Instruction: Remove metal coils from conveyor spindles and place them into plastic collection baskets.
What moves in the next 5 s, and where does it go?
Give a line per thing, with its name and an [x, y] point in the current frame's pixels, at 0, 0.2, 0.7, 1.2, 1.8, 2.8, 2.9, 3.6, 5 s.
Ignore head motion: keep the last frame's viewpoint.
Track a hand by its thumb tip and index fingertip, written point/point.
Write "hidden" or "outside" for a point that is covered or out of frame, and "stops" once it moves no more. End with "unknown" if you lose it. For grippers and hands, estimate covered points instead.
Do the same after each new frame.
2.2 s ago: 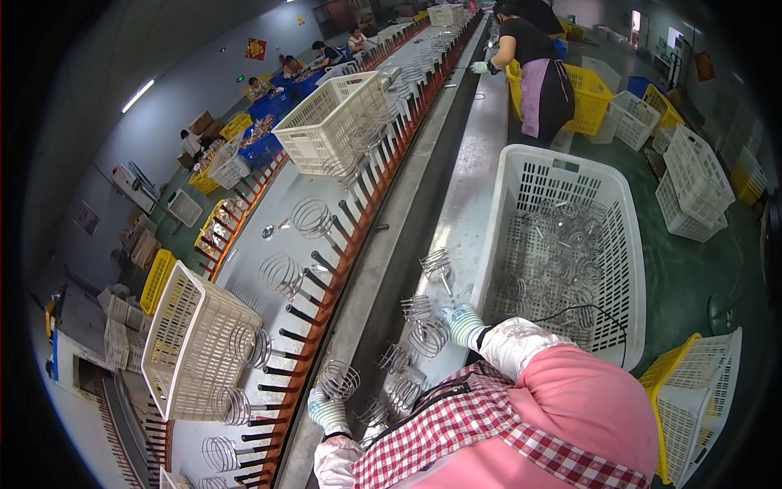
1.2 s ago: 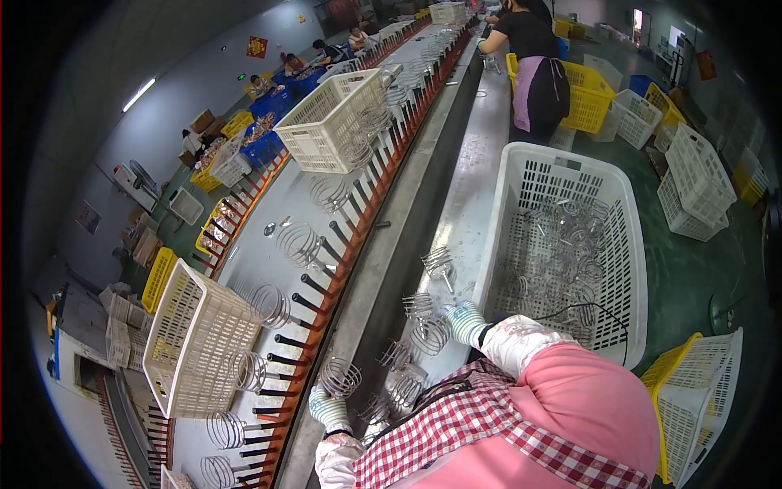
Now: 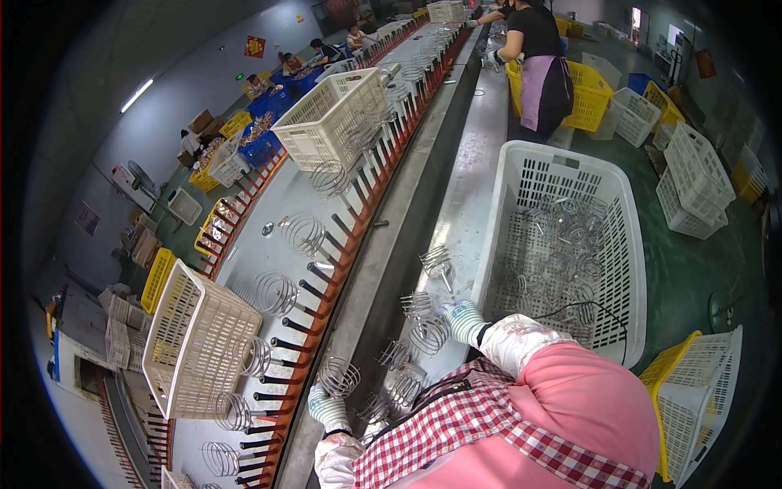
wire coil holder with stem: [338, 377] [338, 376] [338, 376] [339, 376] [342, 376] [338, 375] [338, 376] [336, 376] [317, 431]
wire coil holder with stem: [428, 333] [428, 332] [428, 332] [429, 332] [432, 332] [428, 331] [428, 331] [424, 331] [350, 387]
left hand: [333, 384]/[328, 386] [334, 383]/[328, 385] [333, 384]/[328, 384] [334, 384]/[328, 383] [336, 381]/[330, 381] [335, 383]/[328, 382] [334, 383]/[328, 382] [332, 383]/[326, 384] [337, 427]/[348, 424]
right hand: [445, 321]/[439, 314] [445, 321]/[439, 313] [448, 317]/[439, 313] [445, 322]/[440, 312] [452, 317]/[442, 312] [449, 316]/[439, 312] [448, 318]/[439, 312] [443, 320]/[436, 312] [348, 421]/[345, 420]

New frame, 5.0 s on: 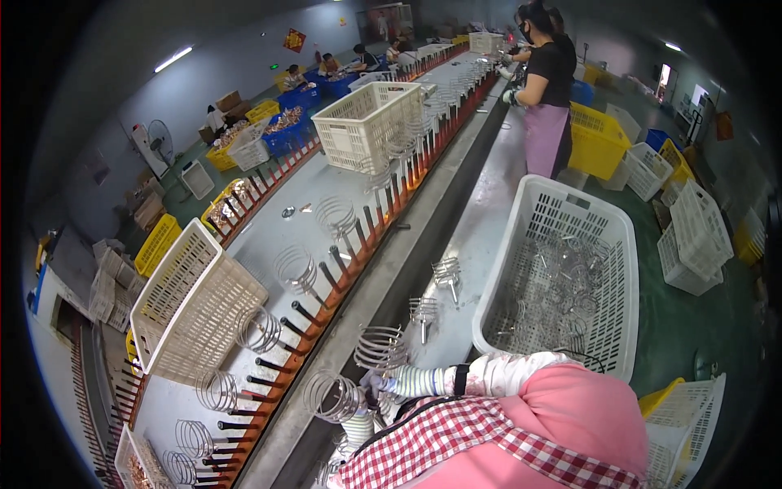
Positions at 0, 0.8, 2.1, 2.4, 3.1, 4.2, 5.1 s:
wire coil holder with stem: [332, 396] [315, 444] [320, 452] [320, 447] [324, 434] [351, 372] [346, 355]
wire coil holder with stem: [381, 350] [329, 390] [334, 399] [338, 395] [346, 386] [409, 342] [467, 311]
left hand: [358, 392]/[366, 393] [346, 408]/[356, 406] [348, 417]/[361, 415] [351, 417]/[366, 416] [355, 421]/[362, 414] [390, 373]/[390, 365] [354, 355]/[345, 353]
right hand: [374, 384]/[366, 387] [395, 266]/[394, 269] [358, 283]/[352, 275] [379, 323]/[374, 316] [385, 363]/[379, 358] [380, 391]/[366, 381] [465, 305]/[459, 302]

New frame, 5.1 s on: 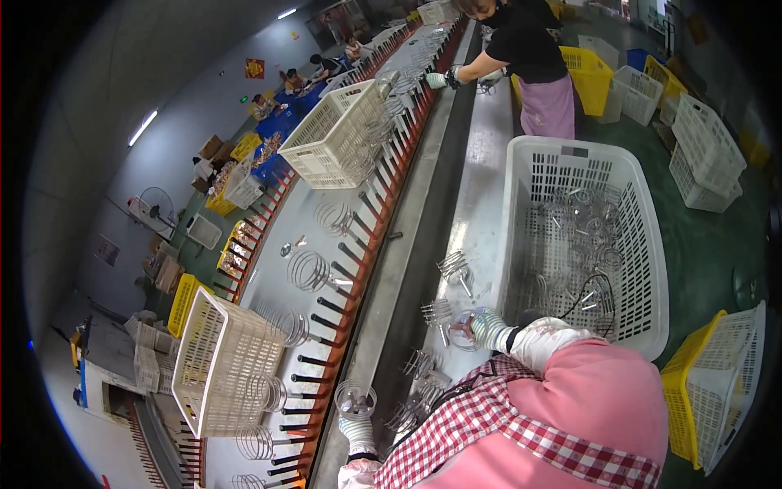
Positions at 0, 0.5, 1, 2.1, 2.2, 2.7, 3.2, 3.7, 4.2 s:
wire coil holder with stem: [354, 399] [352, 382] [350, 380] [353, 379] [354, 380] [363, 366] [363, 367] [361, 370] [357, 370]
wire coil holder with stem: [466, 329] [452, 319] [450, 319] [450, 321] [452, 323] [448, 311] [447, 311] [444, 312] [440, 313]
left hand: [360, 397]/[354, 396] [352, 389]/[348, 392] [353, 391]/[347, 397] [356, 391]/[349, 394] [358, 392]/[351, 395] [365, 373]/[359, 378] [364, 375]/[362, 382] [365, 379]/[357, 381] [359, 379]/[352, 381]
right hand: [462, 323]/[455, 322] [452, 323]/[452, 316] [454, 322]/[451, 318] [455, 324]/[453, 318] [457, 326]/[456, 321] [457, 313]/[455, 308] stops

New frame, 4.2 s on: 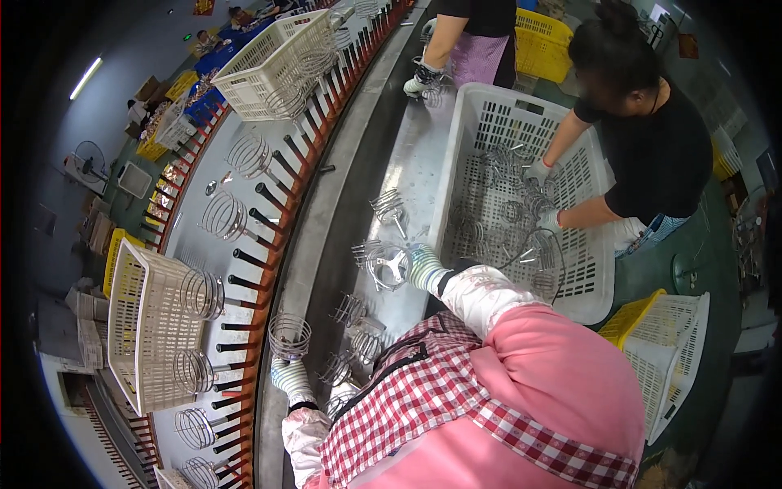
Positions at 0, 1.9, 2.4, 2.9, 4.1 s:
wire coil holder with stem: [288, 335] [293, 305] [292, 309] [309, 283] [308, 281]
wire coil holder with stem: [386, 265] [302, 79] [307, 61] hidden hidden
left hand: [292, 347]/[284, 348] [288, 305]/[281, 318] [289, 312]/[285, 320] [301, 292]/[294, 299] [300, 284]/[293, 294]
right hand: [399, 263]/[396, 265] [297, 103]/[303, 103] [365, 82]/[366, 80] [360, 17]/[365, 17] [317, 43]/[317, 38]

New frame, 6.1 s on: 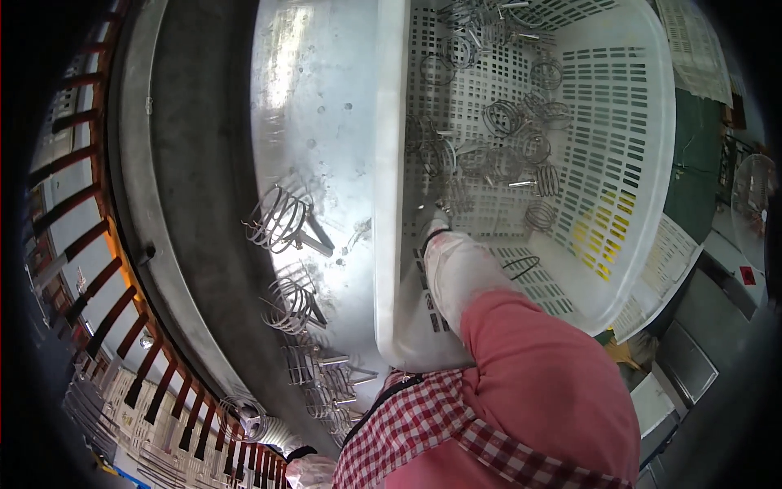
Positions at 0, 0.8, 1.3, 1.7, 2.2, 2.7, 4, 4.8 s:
wire coil holder with stem: [242, 418] [245, 423] [242, 423] [242, 428] [244, 449] outside outside [340, 483]
bunch of wire coil holders: hidden [456, 166] [432, 160] [432, 170] [469, 254] outside outside outside
left hand: [248, 412]/[242, 402] [254, 426]/[243, 421] [250, 424]/[240, 422] [253, 428]/[241, 427] [251, 454]/[247, 454] outside [346, 487]/[352, 483] [350, 483]/[351, 483]
right hand: [417, 191]/[419, 192] [474, 156]/[471, 152] [438, 144]/[442, 140] [439, 150]/[440, 150] [492, 228]/[468, 225] outside outside outside

